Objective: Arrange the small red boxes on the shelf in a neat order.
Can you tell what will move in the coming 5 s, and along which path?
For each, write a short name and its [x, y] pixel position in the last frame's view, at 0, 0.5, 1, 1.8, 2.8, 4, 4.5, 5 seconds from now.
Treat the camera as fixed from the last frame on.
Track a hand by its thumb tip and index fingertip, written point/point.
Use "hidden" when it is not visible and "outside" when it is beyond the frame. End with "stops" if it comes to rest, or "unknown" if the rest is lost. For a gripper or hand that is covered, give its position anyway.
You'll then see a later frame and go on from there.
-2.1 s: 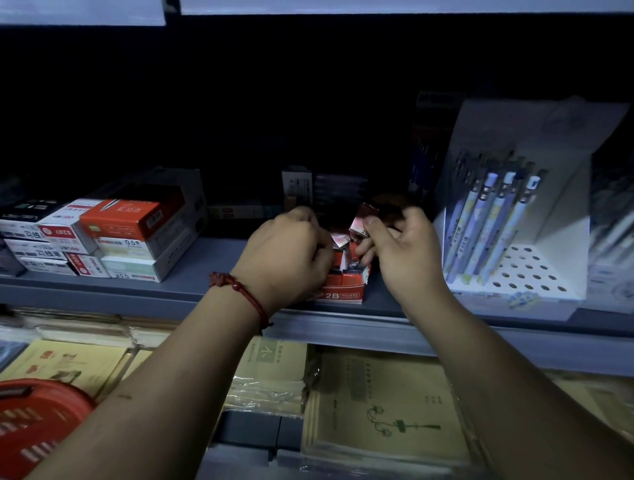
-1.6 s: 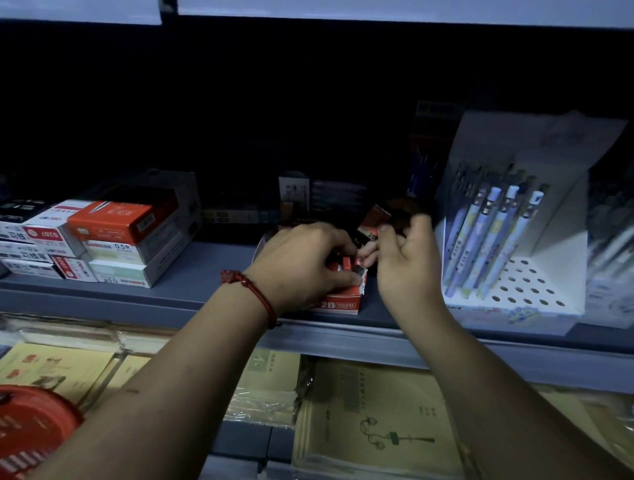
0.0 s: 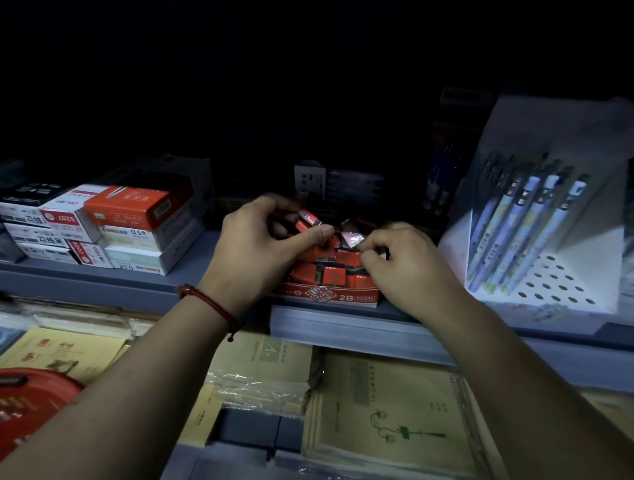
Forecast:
small red eraser box: [309, 222] [293, 216] [258, 211] [282, 226] [303, 231] [301, 237] [306, 247] [301, 251]
small red eraser box: [334, 276] [334, 276] [302, 272] [368, 244] [369, 253] hidden hidden hidden
small red eraser box: hidden hidden hidden hidden hidden hidden [318, 247] [329, 234]
left hand: [328, 229]/[301, 212] [314, 215]/[288, 212] [278, 213]/[255, 210] [298, 236]/[276, 213] [320, 244]/[297, 219] [307, 267]/[291, 223] [311, 280]/[303, 228] [300, 260]/[302, 224]
right hand: [365, 247]/[356, 253] [368, 255]/[360, 262] [297, 266]/[280, 252] [375, 230]/[370, 222] [374, 234]/[369, 233] [346, 263]/[318, 273] [317, 241]/[319, 214] [336, 232]/[336, 205]

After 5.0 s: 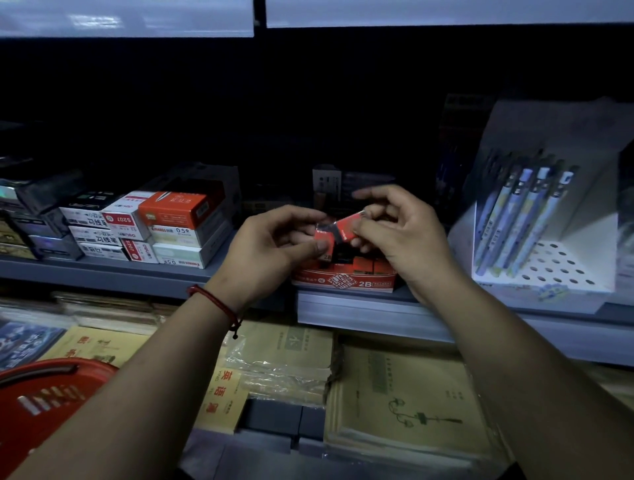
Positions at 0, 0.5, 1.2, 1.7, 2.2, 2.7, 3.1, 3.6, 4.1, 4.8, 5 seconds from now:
small red eraser box: [349, 227] [353, 224] [346, 243] [350, 247] [350, 246] [343, 242] [343, 241] [366, 241] [369, 248] hidden hidden
left hand: [323, 250]/[324, 219] [321, 241]/[323, 224] [312, 250]/[330, 241] [325, 252]/[333, 242] [347, 264]/[336, 256] [316, 247]/[328, 252] [340, 243]/[341, 243] [350, 244]/[361, 235] [329, 234]/[336, 221] [303, 228]/[309, 231] [305, 226]/[311, 231]
right hand: [355, 225]/[354, 201] [350, 223]/[342, 209] [343, 240]/[344, 226] [351, 239]/[354, 235] [352, 238]/[354, 231] [340, 261]/[341, 258] [350, 241]/[348, 225] [368, 239]/[365, 223] [372, 241]/[362, 233] [357, 241]/[363, 229] [361, 240]/[363, 234]

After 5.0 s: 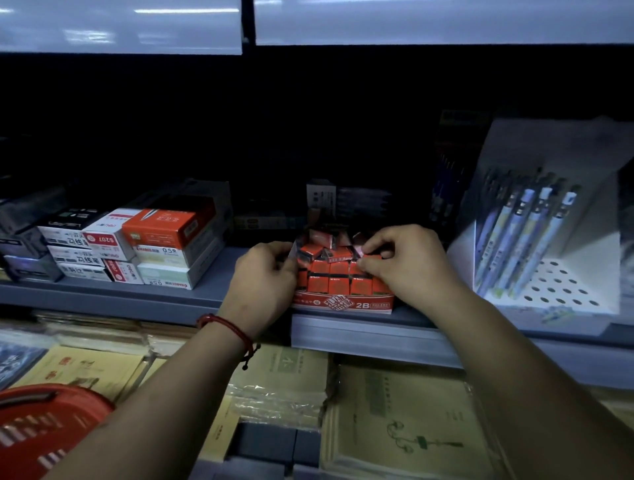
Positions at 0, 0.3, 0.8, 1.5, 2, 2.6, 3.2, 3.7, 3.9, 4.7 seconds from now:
red 2B eraser display tray: [341, 279] [341, 279] [340, 282] [283, 303] [263, 281] [276, 284] stops
left hand: [299, 244]/[305, 249] [299, 246]/[303, 253] [291, 253]/[294, 267] [248, 277]/[235, 276] [211, 268]/[220, 286] [275, 258]/[277, 252] [316, 222]/[308, 230] unknown
right hand: [358, 258]/[360, 252] [373, 259]/[367, 260] [370, 262]/[367, 268] [322, 285]/[333, 315] [366, 257]/[379, 255] [391, 260]/[379, 264] [369, 239]/[382, 252] [361, 235]/[351, 218] unknown

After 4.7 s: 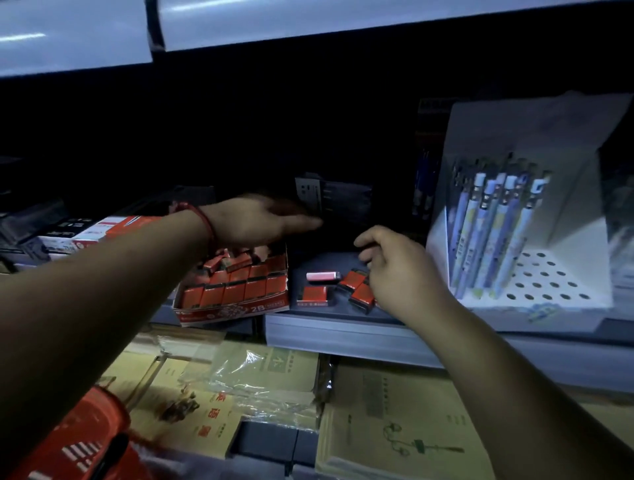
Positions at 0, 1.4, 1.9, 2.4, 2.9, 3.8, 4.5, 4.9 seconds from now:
left hand: [315, 225]/[314, 224] [313, 257]/[341, 248] [202, 264]/[205, 252] [194, 285]/[194, 263] [205, 264]/[207, 253] [249, 263]/[246, 262] [247, 272]/[250, 274] [223, 242]/[222, 226]
right hand: [383, 253]/[357, 240] [385, 245]/[357, 233] [324, 256]/[319, 243] [279, 264]/[284, 269] [291, 253]/[296, 239] [259, 268]/[261, 261] [265, 265]/[264, 258] [257, 248]/[253, 238]

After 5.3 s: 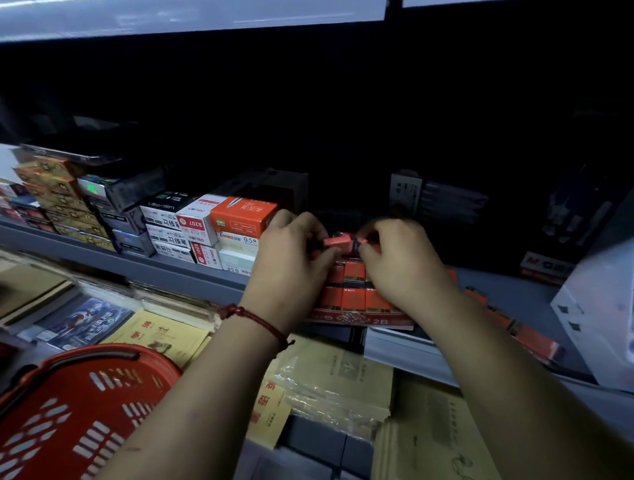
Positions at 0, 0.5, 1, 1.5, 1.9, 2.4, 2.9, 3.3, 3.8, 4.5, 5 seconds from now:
small red eraser box: [338, 243] [321, 243] [317, 260] [318, 259] [320, 261] hidden hidden hidden hidden hidden hidden
small red eraser box: [365, 240] [353, 244] [343, 249] [337, 254] [339, 254] [334, 260] [332, 267] [332, 269] hidden hidden hidden
left hand: [334, 246]/[321, 238] [323, 244]/[322, 238] [319, 262]/[316, 240] [321, 251]/[318, 250] [319, 251]/[320, 236] [319, 252]/[320, 242] [316, 258]/[318, 244] [321, 262]/[320, 250] [326, 259]/[324, 251] [332, 254]/[325, 249] [331, 248]/[326, 248]
right hand: [364, 238]/[361, 239] [367, 235]/[350, 232] [346, 250]/[341, 236] [335, 243]/[337, 235] [338, 241]/[343, 236] [333, 251]/[340, 249] [331, 258]/[336, 255] [334, 259]/[333, 258] [334, 261]/[332, 260] [341, 259]/[330, 247] [376, 239]/[360, 232]

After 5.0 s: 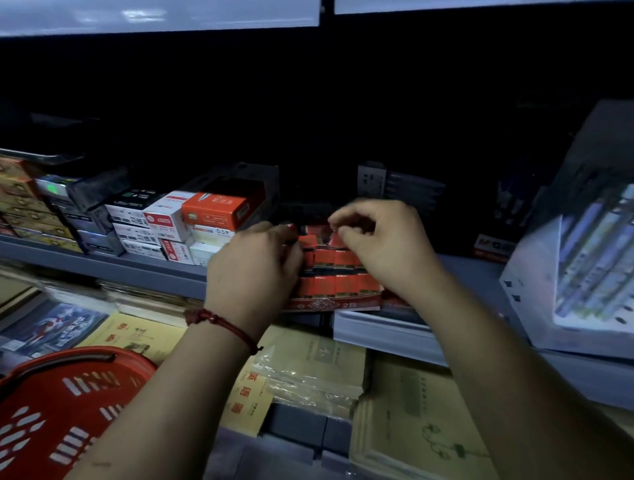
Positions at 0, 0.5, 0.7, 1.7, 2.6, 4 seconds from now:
small red eraser box: [434, 279] [434, 279] [434, 279] hidden hidden [399, 250]
small red eraser box: [453, 297] [453, 297] [453, 297] hidden [459, 304] [329, 236]
small red eraser box: hidden [397, 294] [396, 293] [306, 263] [318, 279] hidden
small red eraser box: hidden [401, 278] [402, 279] [299, 253] [297, 273] hidden
small red eraser box: [479, 312] [475, 309] [478, 313] [358, 246] hidden hidden
left hand: [301, 238]/[297, 239] [418, 304]/[412, 257] [420, 307]/[414, 264] [324, 283]/[312, 236] [457, 317]/[433, 291] [337, 242]/[329, 222]
right hand: [343, 228]/[327, 222] [448, 304]/[454, 281] [482, 314]/[485, 318] [348, 256]/[347, 226] [457, 291]/[411, 260] [382, 261]/[395, 244]

